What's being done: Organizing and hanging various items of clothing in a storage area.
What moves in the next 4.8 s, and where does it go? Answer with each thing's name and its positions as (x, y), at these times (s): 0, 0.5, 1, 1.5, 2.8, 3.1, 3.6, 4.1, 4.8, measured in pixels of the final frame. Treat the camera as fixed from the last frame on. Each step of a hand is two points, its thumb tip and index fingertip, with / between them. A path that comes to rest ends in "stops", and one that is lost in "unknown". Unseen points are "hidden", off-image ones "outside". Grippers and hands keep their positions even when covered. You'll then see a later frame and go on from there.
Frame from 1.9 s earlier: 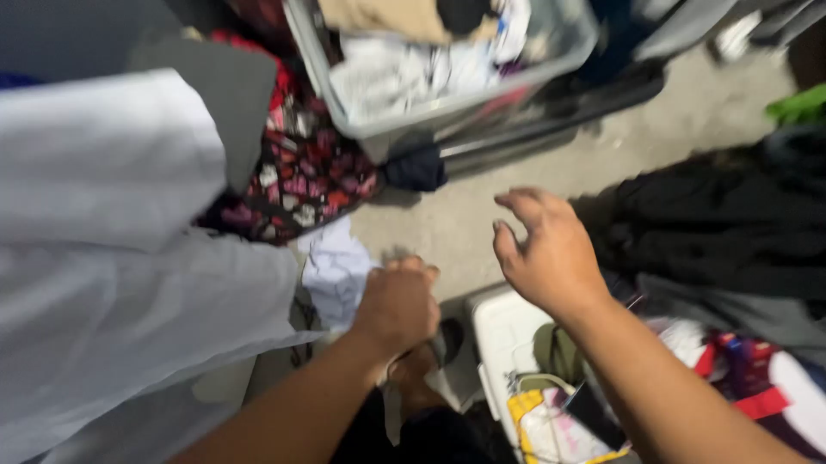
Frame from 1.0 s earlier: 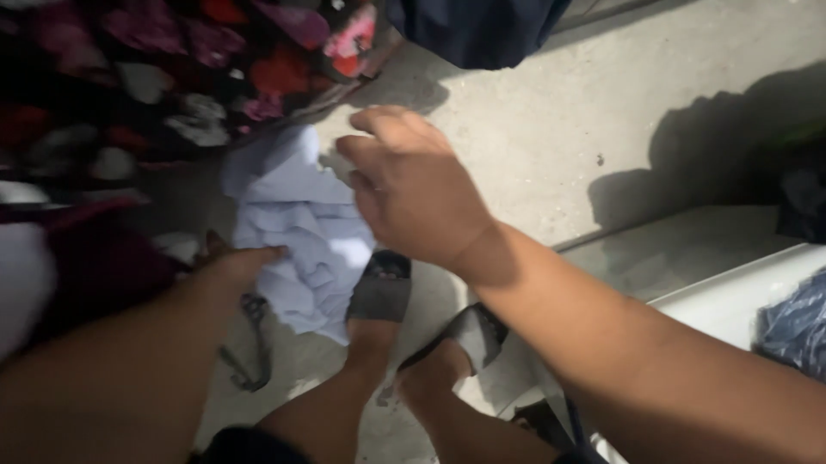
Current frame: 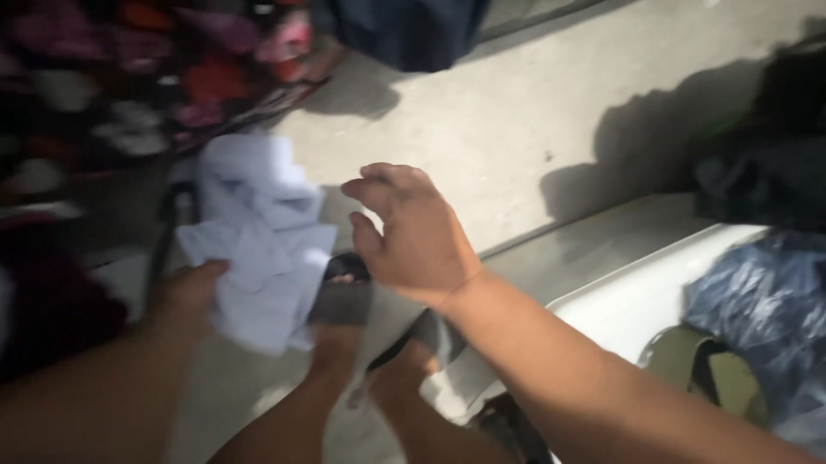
white collared shirt: (258, 238) (257, 212) (402, 358) hidden hidden hidden hidden hidden hidden
black plastic hanger: (165, 245) (163, 242) (284, 351) hidden hidden hidden hidden hidden hidden
left hand: (234, 253)/(237, 259) (252, 249)/(237, 239) (426, 388)/(430, 360) unknown
right hand: (357, 221)/(348, 191) (354, 242)/(334, 210) outside/(445, 428) unknown

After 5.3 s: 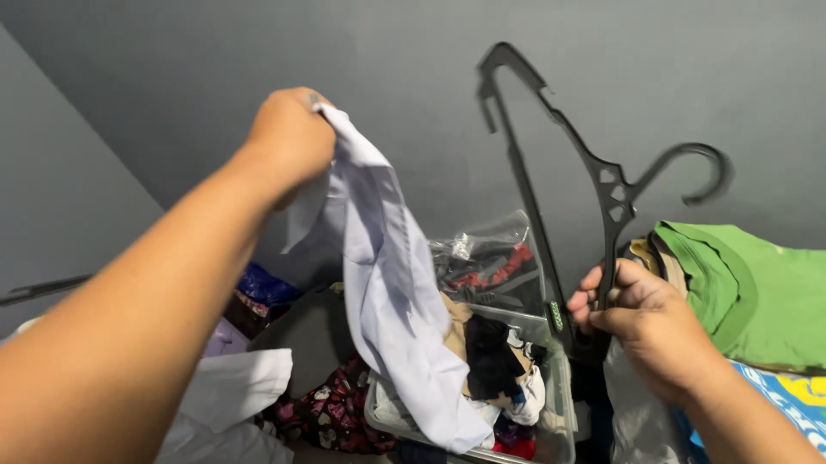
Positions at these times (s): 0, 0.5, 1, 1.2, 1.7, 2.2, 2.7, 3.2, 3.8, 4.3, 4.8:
white collared shirt: (387, 284) (410, 291) (439, 301) (457, 261) (482, 271) (480, 212) (480, 235) (477, 234) (345, 322) (300, 354) (373, 353)
black plastic hanger: (587, 206) (506, 268) (511, 266) (528, 249) (563, 166) (702, 109) (467, 189) (459, 125) (294, 202) (221, 262) (330, 249)
left hand: (326, 127)/(334, 118) (386, 150)/(372, 149) (459, 231)/(455, 217) (457, 283)/(453, 249) (386, 174)/(377, 121) (450, 55)/(460, 55) (374, 144)/(367, 128) (402, 162)/(394, 147) (199, 304)/(202, 301) (250, 346)/(244, 349) (280, 338)/(252, 299)
right hand: (594, 310)/(588, 286) (564, 306)/(545, 311) (512, 246)/(520, 205) (524, 242)/(515, 226) (560, 222)/(560, 211) (577, 231)/(560, 207) (639, 99)/(631, 97) (522, 71)/(506, 66) (290, 174)/(285, 160) (248, 261)/(269, 200) (391, 304)/(365, 306)

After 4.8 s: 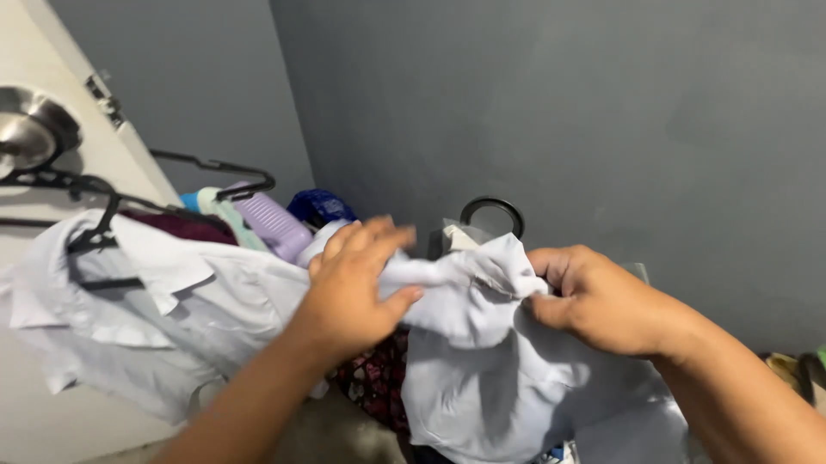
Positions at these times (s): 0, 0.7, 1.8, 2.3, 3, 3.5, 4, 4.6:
white collared shirt: (503, 342) (110, 365) (83, 305) (95, 319) (210, 280) hidden hidden hidden
black plastic hanger: (490, 226) (68, 228) (37, 202) (69, 243) hidden hidden hidden hidden
left hand: (412, 286)/(407, 240) (24, 334)/(21, 331) (8, 247)/(21, 234) (26, 241)/(42, 242) (357, 378)/(358, 354) outside outside unknown
right hand: (526, 303)/(495, 294) (196, 308)/(193, 310) (127, 283)/(133, 271) (165, 306)/(166, 295) (364, 297)/(369, 280) outside outside unknown

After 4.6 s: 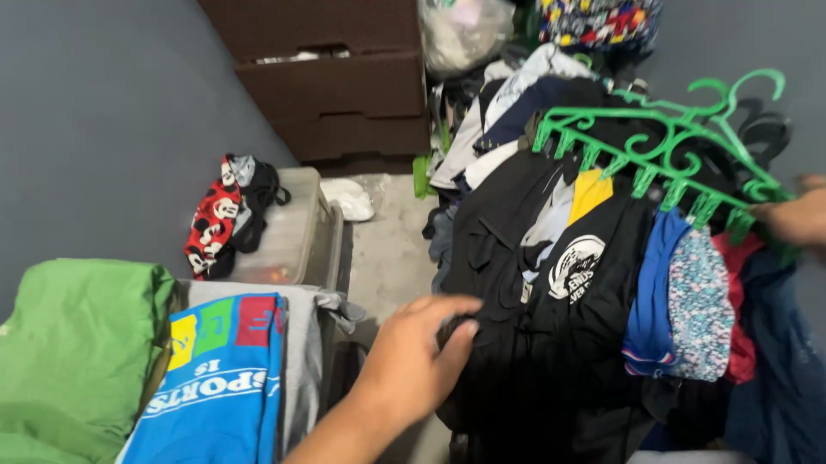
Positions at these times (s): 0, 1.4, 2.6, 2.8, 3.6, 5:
navy blue underwear: (781, 348) hidden hidden hidden hidden outside
floral patterned underwear: (700, 303) (201, 200) hidden hidden hidden outside
royal blue underwear: (652, 290) outside hidden hidden hidden outside
black shorts with white logo: (594, 284) outside hidden hidden hidden outside
small yellow garment: (590, 193) hidden outside outside outside hidden
small black garment: (503, 213) outside hidden hidden outside hidden

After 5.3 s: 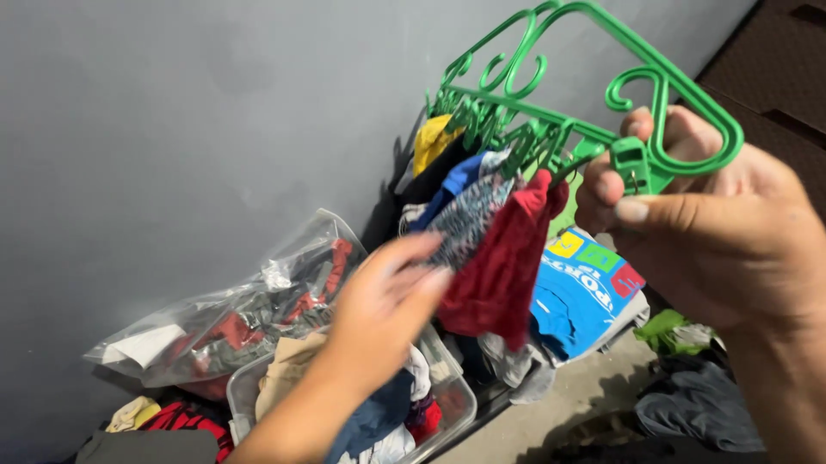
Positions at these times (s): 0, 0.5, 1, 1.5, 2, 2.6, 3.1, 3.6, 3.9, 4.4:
green clip hanger: (568, 103) (581, 130) (650, 74) (598, 90) (590, 61) (492, 115) (510, 102) (489, 107) (449, 121) (455, 112)
red underwear: (506, 264) (616, 316) (628, 313) (607, 307) (541, 283) (393, 402) (374, 422) stops
floral patterned underwear: (467, 222) (528, 355) (557, 189) (549, 270) (506, 240) (437, 277) (480, 289) (489, 311) (478, 333) (470, 409)
royal blue underwear: (445, 191) (532, 212) (504, 199) (491, 153) (405, 116) (393, 238) (445, 256) (426, 331) (430, 327) (438, 196)
black shorts with white logo: (429, 174) (469, 230) (482, 176) (450, 185) (374, 108) (367, 198) (405, 171) (401, 195) (375, 206) (366, 220)
small yellow garment: (432, 142) (455, 196) (482, 101) (446, 117) (382, 16) (368, 123) (394, 115) (380, 149) (348, 164) (347, 145)
small gray garment: hidden (427, 227) (435, 138) (411, 167) (325, 70) (334, 165) (365, 171) (359, 212) (346, 208) (322, 202)
small black garment: hidden (424, 213) (447, 78) (408, 101) (293, 54) (324, 111) (353, 111) (343, 123) (312, 118) (299, 135)
left hand: (437, 284)/(431, 250) (577, 194)/(599, 223) (639, 152)/(647, 167) (625, 139)/(619, 147) (610, 96)/(580, 109) (425, 355)/(414, 347) (513, 195)/(489, 154) (536, 208)/(517, 209) (492, 203)/(488, 232) (476, 246)/(467, 236)
right hand: (628, 214)/(638, 135) (657, 186)/(683, 166) (728, 212)/(779, 175) outside/(710, 180) (592, 189)/(609, 169) (542, 225)/(568, 204) (560, 221)/(582, 198) (567, 240)/(571, 223) (537, 254)/(540, 237) (528, 238)/(549, 226)

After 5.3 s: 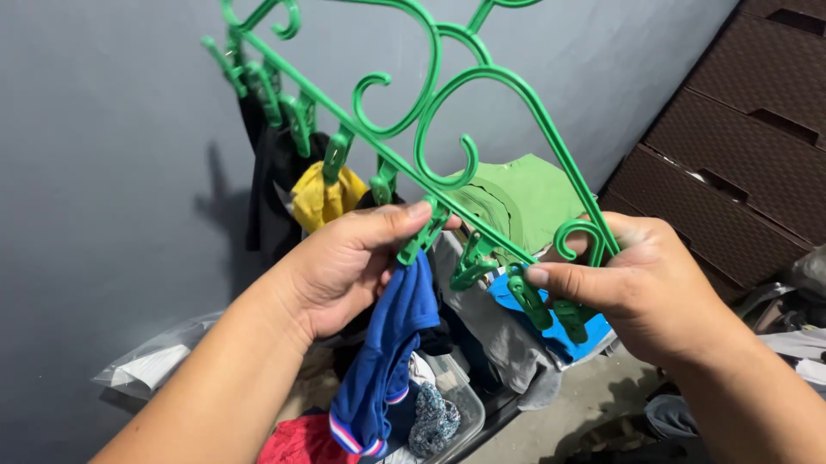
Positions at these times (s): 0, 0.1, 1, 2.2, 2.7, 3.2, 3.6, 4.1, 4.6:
green clip hanger: (419, 148) (407, 153) (433, 150) (510, 122) (480, 208) (453, 238) (440, 241) (500, 153) (587, 282)
royal blue underwear: (387, 348) (394, 340) (436, 424) stops
black shorts with white logo: (387, 258) (375, 256) (401, 294) (355, 402) stops
small yellow garment: (325, 196) (323, 204) (339, 174) (407, 196) (379, 292) (367, 320) (357, 331) (363, 420) (346, 412)
small gray garment: hidden hidden hidden (366, 250) hidden hidden hidden (361, 219) (426, 250)
small black garment: (271, 161) (262, 172) (300, 164) (317, 104) (301, 186) (295, 235) (284, 246) (307, 208) (377, 263)
left hand: (421, 207)/(448, 226) (423, 216)/(441, 230) (401, 184)/(408, 172) (380, 153)/(377, 131) (397, 202)/(403, 213) (390, 249)/(400, 258) (378, 260)/(391, 262) (377, 424)/(377, 363) (373, 449)/(381, 433)
right hand: (543, 275)/(551, 266) (543, 279)/(545, 269) (559, 270)/(569, 259) (629, 260)/(655, 252) (609, 310)/(613, 294) (585, 331)/(589, 316) (568, 331)/(571, 316) (594, 279)/(614, 272) (632, 307)/(625, 329)

